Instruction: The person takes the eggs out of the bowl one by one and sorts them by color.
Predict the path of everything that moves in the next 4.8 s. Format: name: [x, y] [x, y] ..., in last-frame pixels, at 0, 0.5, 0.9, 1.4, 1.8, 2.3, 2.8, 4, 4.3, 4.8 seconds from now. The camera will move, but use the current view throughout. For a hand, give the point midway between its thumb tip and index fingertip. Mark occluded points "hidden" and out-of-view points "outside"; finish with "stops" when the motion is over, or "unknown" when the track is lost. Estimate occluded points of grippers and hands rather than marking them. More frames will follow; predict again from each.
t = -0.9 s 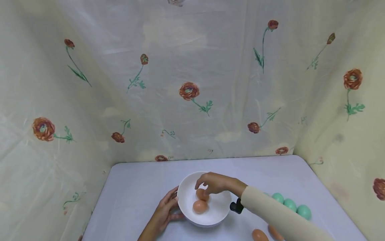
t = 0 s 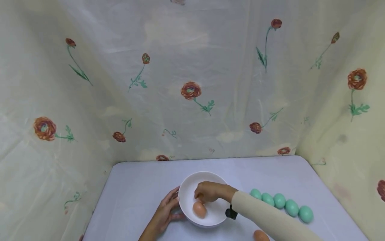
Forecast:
brown egg: [203, 198] [205, 194] [215, 191] [253, 196] [284, 214] [306, 231] [303, 234] [299, 235] stops
right hand: [206, 194] [209, 190] [217, 187] [249, 190] [279, 206] [300, 220] [297, 222] [295, 214] [271, 198] [235, 187]

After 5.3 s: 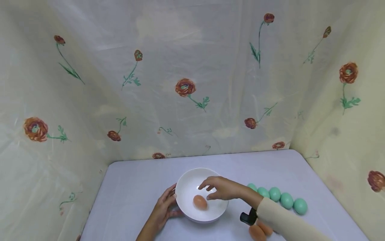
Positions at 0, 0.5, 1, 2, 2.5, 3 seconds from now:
brown egg: [200, 202] [199, 204] [197, 201] [215, 187] [266, 195] [307, 218]
right hand: [210, 189] [203, 198] [200, 197] [216, 184] [261, 189] [298, 207]

